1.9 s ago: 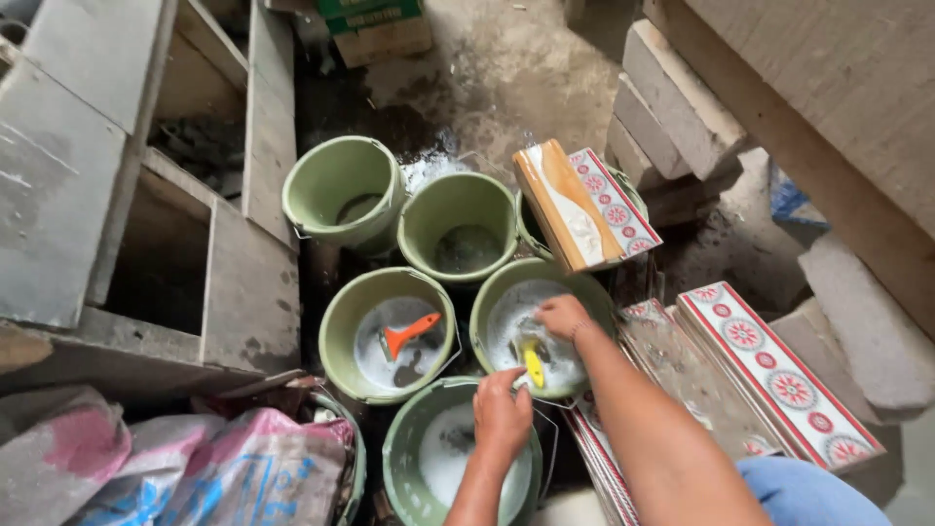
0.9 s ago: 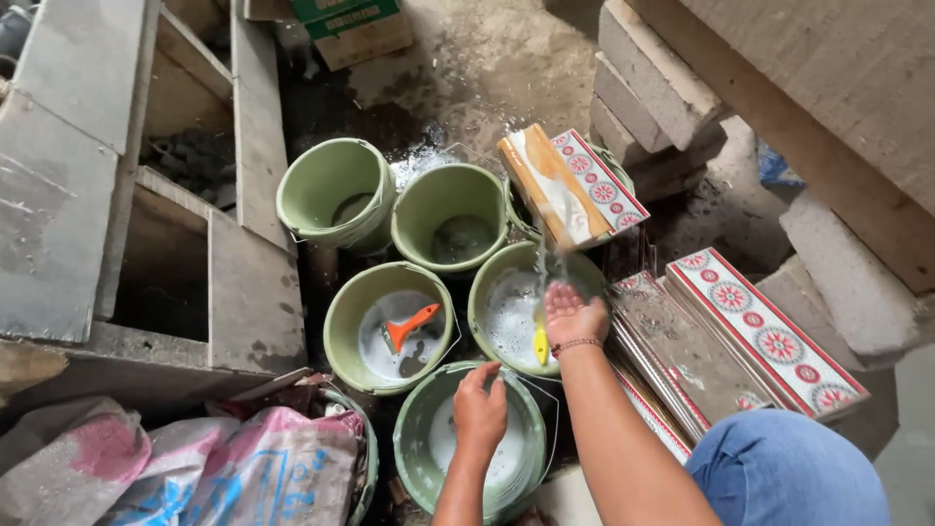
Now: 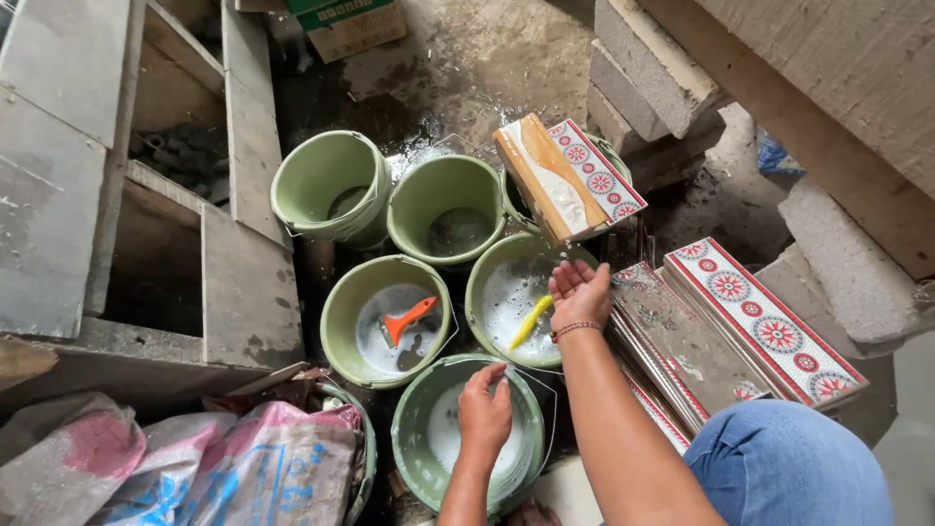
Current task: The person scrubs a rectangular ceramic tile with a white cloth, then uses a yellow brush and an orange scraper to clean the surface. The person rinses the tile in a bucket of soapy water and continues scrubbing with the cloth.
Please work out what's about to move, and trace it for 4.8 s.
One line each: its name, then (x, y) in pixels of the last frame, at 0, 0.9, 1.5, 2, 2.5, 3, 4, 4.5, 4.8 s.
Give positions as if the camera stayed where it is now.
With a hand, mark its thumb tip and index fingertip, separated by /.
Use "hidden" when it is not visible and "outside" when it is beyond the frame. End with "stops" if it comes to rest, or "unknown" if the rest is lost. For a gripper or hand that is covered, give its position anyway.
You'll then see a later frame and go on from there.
red-patterned rectangular ceramic tile: (682, 338) (667, 342) (623, 303) (611, 296) (416, 415) (348, 366) (353, 343) (363, 354) (368, 353)
orange-handled brush: (406, 319) (406, 319) (406, 319) (406, 319) (406, 319) (408, 314) (413, 304) (378, 319) (384, 314)
left hand: (501, 383)/(505, 366) (470, 422)/(458, 384) (429, 455)/(419, 421) (439, 454)/(429, 422) (382, 408)/(395, 380) (303, 397)/(302, 388) (331, 387)/(328, 383) (348, 363)/(355, 359) (343, 365)/(345, 361)
right hand: (607, 266)/(576, 261) (604, 304)/(616, 249) (606, 308)/(631, 266) (590, 315)/(630, 258) (439, 442)/(390, 342) (430, 290)/(444, 253) (407, 300)/(414, 291) (378, 314)/(379, 310) (376, 320)/(379, 315)

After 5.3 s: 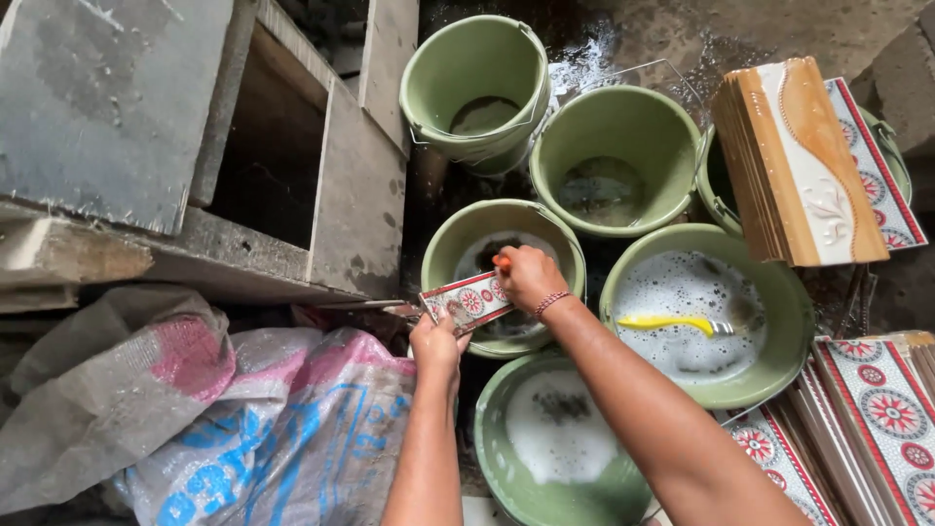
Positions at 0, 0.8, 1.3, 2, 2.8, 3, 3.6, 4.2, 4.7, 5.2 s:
red-patterned rectangular ceramic tile: (470, 300) (470, 300) (471, 288) (442, 267) (441, 285) (448, 271) (427, 271) (434, 255) (461, 255) (455, 278)
orange-handled brush: (503, 263) (503, 266) (543, 243) (523, 286) (497, 256) (459, 287) (504, 253) (465, 307) (446, 299) (501, 255)
left hand: (443, 306)/(443, 300) (439, 307)/(444, 299) (422, 315)/(426, 303) (399, 324)/(397, 309) (401, 334)/(396, 322) (403, 320)/(396, 306) (382, 332)/(380, 317) (390, 318)/(391, 306) (415, 310)/(415, 295) (414, 322)/(407, 305)
right hand: (497, 270)/(501, 267) (492, 271)/(499, 273) (537, 238)/(543, 238) (527, 279)/(524, 271) (498, 294)/(490, 284) (473, 324)/(463, 317) (512, 284)/(504, 280) (479, 353)/(469, 345) (458, 343)/(452, 346) (500, 269)/(503, 266)

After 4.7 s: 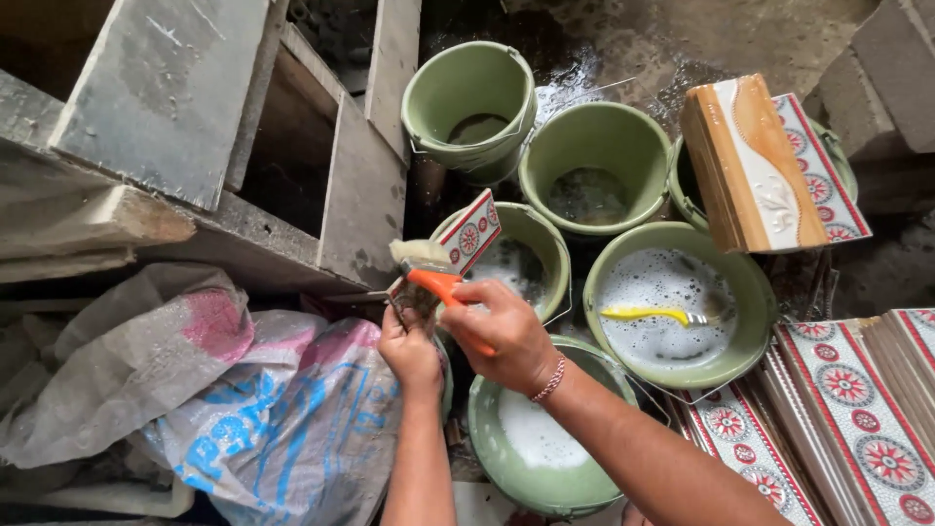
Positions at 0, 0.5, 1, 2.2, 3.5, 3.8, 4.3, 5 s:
red-patterned rectangular ceramic tile: (454, 251) (449, 275) (450, 233) (476, 290) (426, 284) (431, 284) (423, 281) (409, 282)
orange-handled brush: (438, 283) (487, 246) (527, 231) (485, 268) (437, 285) (469, 259) (440, 290) (454, 296)
left hand: (411, 302)/(411, 288) (410, 315)/(404, 300) (399, 315)/(402, 298) (479, 295)/(476, 265) (395, 323)/(382, 312) (406, 329)/(399, 317) (411, 343)/(383, 329) (393, 343)/(387, 337)
right hand: (448, 321)/(442, 323) (487, 258)/(489, 254) (531, 220)/(534, 207) (489, 288)/(489, 281) (440, 321)/(439, 315) (460, 282)/(466, 278) (456, 336)/(454, 335) (459, 336)/(456, 334)

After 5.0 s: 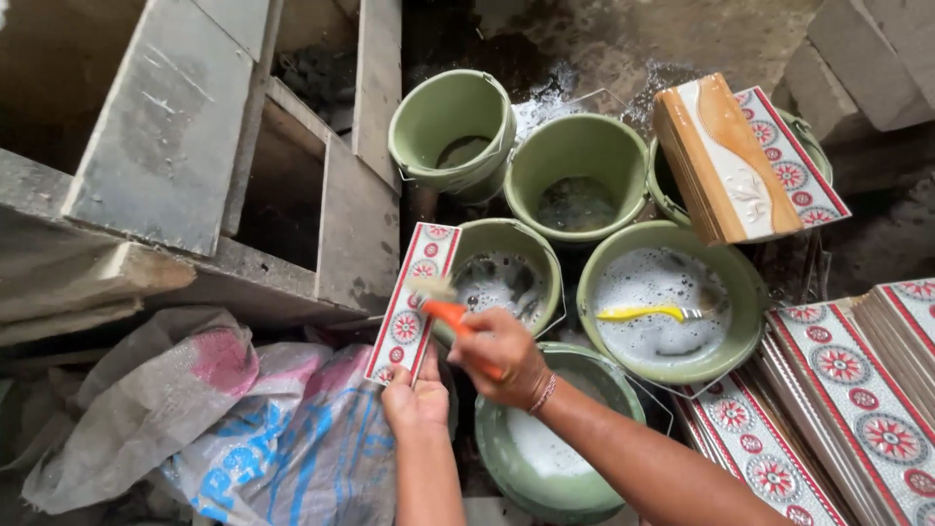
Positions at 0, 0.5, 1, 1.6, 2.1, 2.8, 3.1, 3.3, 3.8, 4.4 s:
red-patterned rectangular ceramic tile: (412, 304) (421, 300) (445, 310) (463, 299) (450, 308) (442, 317) (528, 370) (544, 390) (542, 406) (557, 401)
orange-handled brush: (450, 314) (454, 298) (496, 251) (514, 276) (465, 289) (494, 313) stops
left hand: (401, 365)/(394, 359) (397, 355)/(390, 346) (417, 351)/(412, 344) (430, 322)/(427, 283) (434, 327)/(393, 304) (404, 349)/(354, 317) (474, 416)/(450, 398) (497, 419)/(477, 402) (468, 448)/(465, 429) (465, 424)/(494, 397)
right hand: (456, 352)/(453, 351) (466, 338)/(461, 338) (494, 272)/(497, 268) (509, 278)/(514, 270) (464, 282)/(464, 275) (560, 262)/(568, 255) (586, 322)/(595, 318) (598, 365)/(610, 349) (570, 469)/(569, 449) (555, 471)/(571, 457)

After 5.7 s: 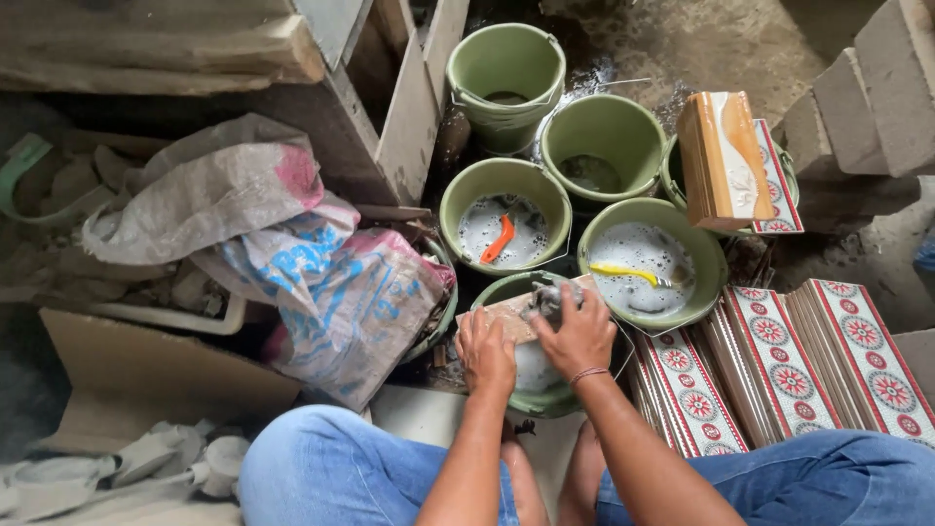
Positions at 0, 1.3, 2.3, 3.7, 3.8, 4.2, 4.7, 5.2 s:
small gray scrubbing cloth: (552, 301) (532, 298) (590, 280) (554, 309) (586, 294) (575, 303) (542, 311) (525, 323)
right hand: (535, 315)/(562, 285) (539, 306)/(545, 304) (591, 294)/(598, 277) (546, 313)/(549, 310) (586, 299)/(591, 292) (574, 310)/(578, 301) (541, 320)/(549, 307) (517, 337)/(515, 331)

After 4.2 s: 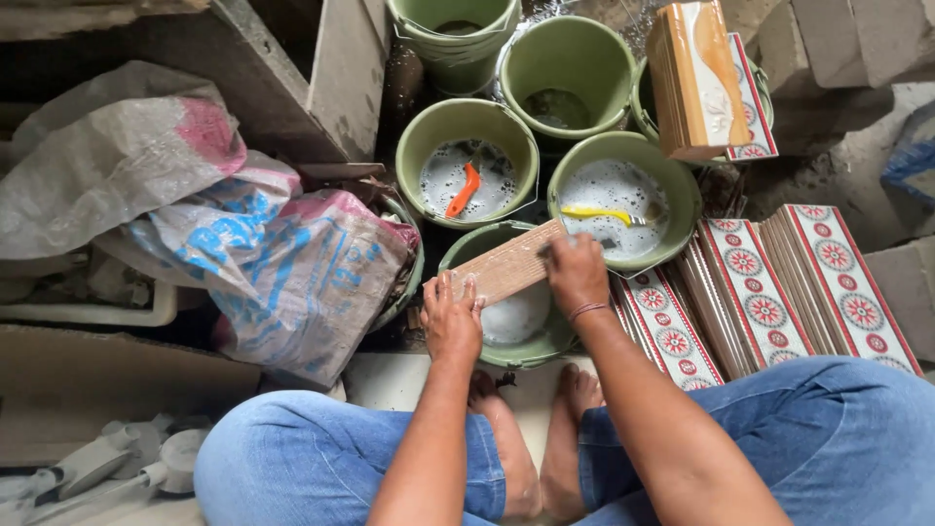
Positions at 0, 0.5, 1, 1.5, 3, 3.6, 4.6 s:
small gray scrubbing cloth: (549, 251) (515, 263) (499, 277) (494, 287) (569, 251) (558, 263) (501, 267)
right hand: (549, 258)/(552, 249) (515, 273)/(523, 258) (492, 292)/(489, 287) (493, 300)/(487, 295) (564, 268)/(568, 249) (557, 283)/(559, 262) (502, 277)/(497, 272)

